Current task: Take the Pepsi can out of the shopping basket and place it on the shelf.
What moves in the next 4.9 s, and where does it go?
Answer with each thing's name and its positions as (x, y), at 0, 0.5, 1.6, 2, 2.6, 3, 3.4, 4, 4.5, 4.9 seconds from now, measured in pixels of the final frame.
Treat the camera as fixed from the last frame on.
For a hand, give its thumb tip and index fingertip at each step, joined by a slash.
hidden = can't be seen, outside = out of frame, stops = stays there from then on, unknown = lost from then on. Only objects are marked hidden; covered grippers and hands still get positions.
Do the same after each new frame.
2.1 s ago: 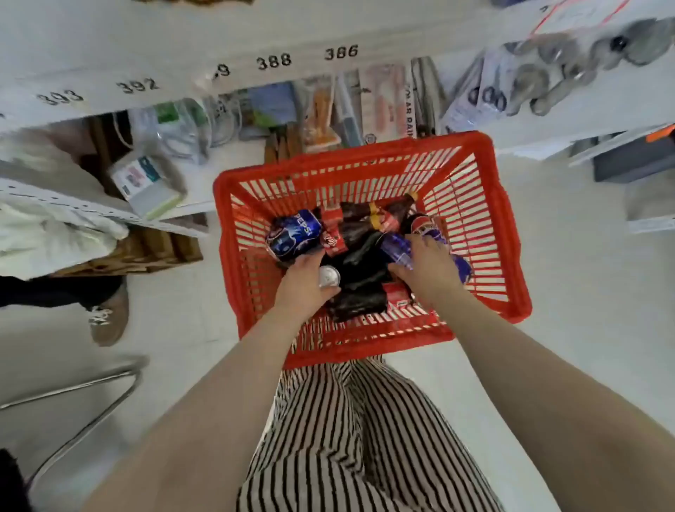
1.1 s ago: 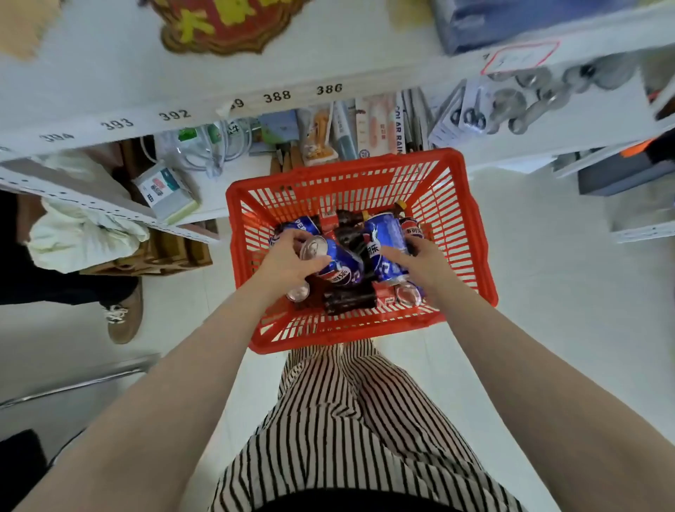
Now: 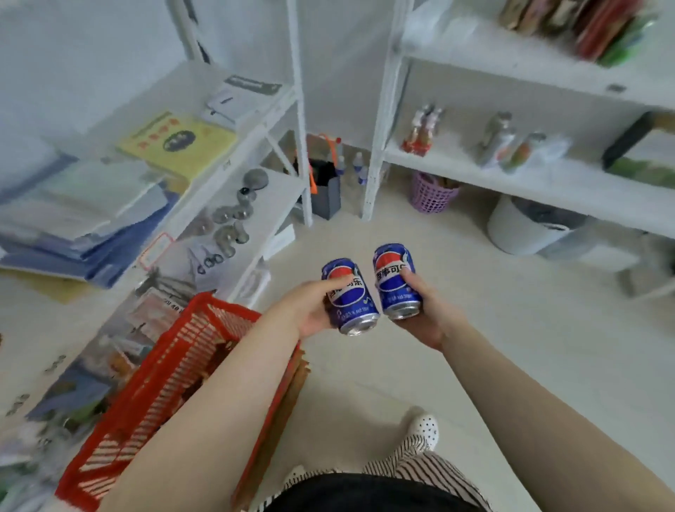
blue Pepsi can: (349, 297) (545, 223) outside outside outside outside (672, 26) (667, 27) (667, 27) hidden
blue Pepsi can: (397, 281) (620, 231) outside outside outside outside outside outside hidden hidden
left hand: (358, 282)/(356, 285) (571, 208)/(548, 219) outside outside outside outside outside outside (598, 165)/(574, 156) (542, 317)/(508, 311)
right hand: (398, 271)/(386, 277) (619, 227)/(600, 237) outside outside outside outside outside outside (628, 133)/(609, 122) (544, 256)/(518, 244)

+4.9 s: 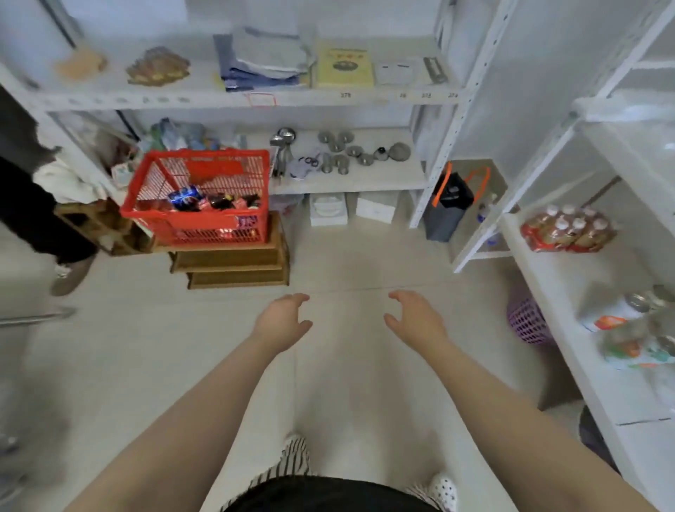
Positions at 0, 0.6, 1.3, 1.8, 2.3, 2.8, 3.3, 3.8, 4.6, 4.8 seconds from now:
blue Pepsi can: hidden (174, 214) (174, 214) (174, 214) (176, 215) (173, 205) (161, 151) (154, 117) (242, 164) (273, 206)
blue Pepsi can: (246, 223) (246, 223) (246, 223) (247, 222) (256, 238) (254, 226) (224, 179) (232, 161) (297, 252) (316, 300)
left hand: (310, 319)/(306, 292) (199, 242)/(195, 225) (136, 174)/(142, 168) (170, 196)/(178, 189) (175, 223)/(183, 211) (173, 211)/(178, 200) (158, 140)/(158, 142) (155, 95)/(161, 110) (248, 159)/(262, 173) (277, 204)/(294, 222)
right hand: (386, 314)/(392, 293) (240, 231)/(244, 219) (190, 166)/(203, 160) (222, 197)/(227, 189) (231, 220)/(231, 210) (230, 211)/(233, 199) (199, 140)/(202, 144) (187, 118)/(191, 131) (252, 203)/(271, 212) (288, 247)/(294, 257)

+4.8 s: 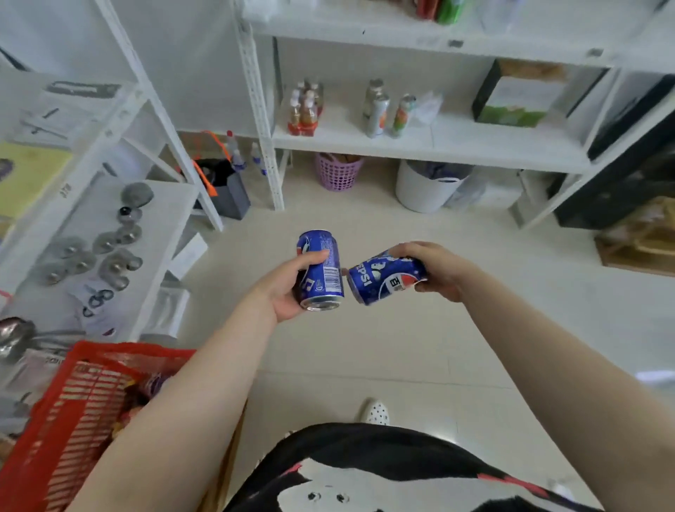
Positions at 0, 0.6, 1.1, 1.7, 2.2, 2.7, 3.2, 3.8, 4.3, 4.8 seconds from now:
blue Pepsi can: (319, 270) (443, 186) (486, 82) (517, 18) (507, 5) (499, 7) outside outside stops
blue Pepsi can: (387, 274) (505, 182) (539, 83) (573, 4) outside outside outside outside outside hidden
left hand: (330, 257)/(333, 258) (466, 158)/(463, 177) (505, 68)/(498, 70) (544, 4)/outside (532, 0)/outside (525, 1)/outside outside outside (510, 8)/outside (436, 127)/(416, 119)
right hand: (390, 252)/(388, 256) (507, 181)/(503, 185) (539, 81)/(534, 87) outside/(567, 7) outside outside outside outside outside (452, 102)/(435, 94)

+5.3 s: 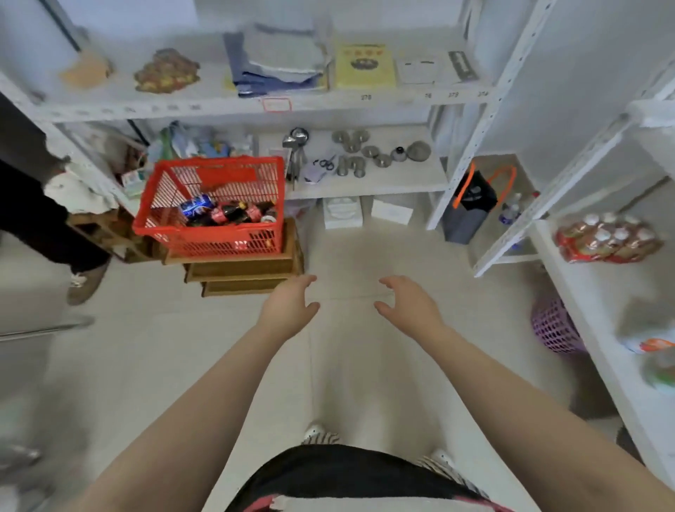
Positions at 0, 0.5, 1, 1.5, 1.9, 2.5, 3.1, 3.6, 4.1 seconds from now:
blue Pepsi can: (196, 206) (196, 206) (196, 206) (196, 206) (199, 202) (206, 209) (190, 195) (179, 156) (216, 212)
blue Pepsi can: (268, 216) (268, 216) (268, 216) (268, 216) (268, 216) (269, 214) (243, 190) (181, 152) (202, 256)
left hand: (318, 303)/(316, 276) (228, 243)/(221, 223) (196, 192)/(194, 178) (166, 178)/(173, 170) (188, 201)/(189, 194) (200, 208)/(195, 199) (182, 178)/(185, 189) (152, 132)/(172, 152) (163, 199)/(201, 213)
right hand: (377, 301)/(382, 279) (267, 234)/(272, 222) (226, 174)/(236, 169) (212, 170)/(230, 170) (234, 205)/(252, 210) (254, 218)/(277, 210) (233, 183)/(235, 191) (130, 137)/(177, 156) (160, 239)/(199, 249)

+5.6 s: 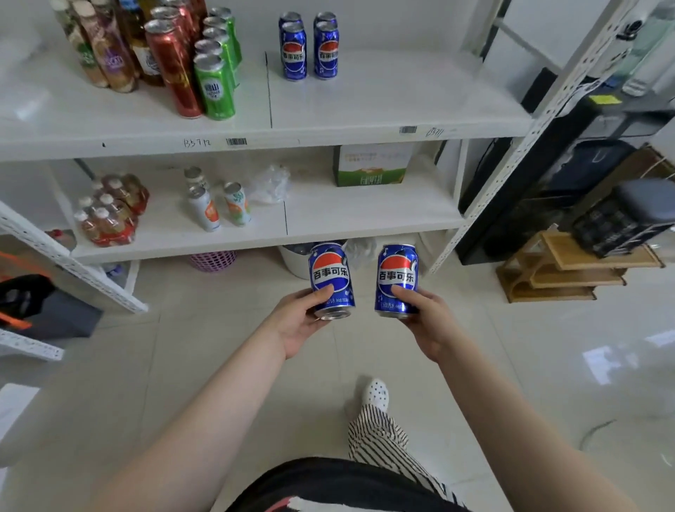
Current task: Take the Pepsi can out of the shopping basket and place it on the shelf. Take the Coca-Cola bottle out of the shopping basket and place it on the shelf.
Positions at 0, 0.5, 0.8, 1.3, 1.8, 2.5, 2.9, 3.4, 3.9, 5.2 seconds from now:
blue Pepsi can: (331, 281) (331, 168) (310, 102) (291, 70) (296, 67) (296, 66) (296, 66) (295, 62) (295, 62) hidden
blue Pepsi can: (397, 280) (382, 159) (358, 100) (335, 70) (335, 63) (333, 61) (332, 61) (331, 61) (331, 61) hidden
left hand: (333, 291)/(336, 292) (335, 174)/(334, 184) (312, 114)/(314, 117) (300, 91)/(285, 75) (300, 93)/(285, 70) (299, 89)/(285, 74) (299, 91)/(284, 74) (298, 92)/(275, 70) (293, 166)/(288, 153) outside
right hand: (390, 293)/(385, 287) (379, 167)/(374, 169) (356, 109)/(352, 113) (327, 84)/(337, 75) (327, 83)/(338, 65) (326, 79)/(335, 64) (327, 80)/(334, 63) (338, 91)/(350, 77) (331, 145)/(327, 134) outside

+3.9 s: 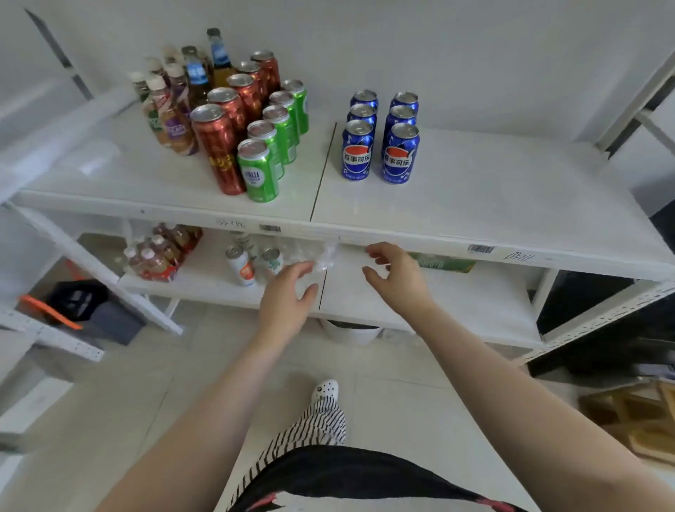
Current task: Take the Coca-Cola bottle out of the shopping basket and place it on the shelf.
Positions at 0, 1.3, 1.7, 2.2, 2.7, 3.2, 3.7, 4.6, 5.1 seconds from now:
left hand: (315, 287)/(313, 267) outside outside outside outside outside outside outside unknown
right hand: (367, 270)/(367, 252) outside outside outside outside outside outside outside unknown

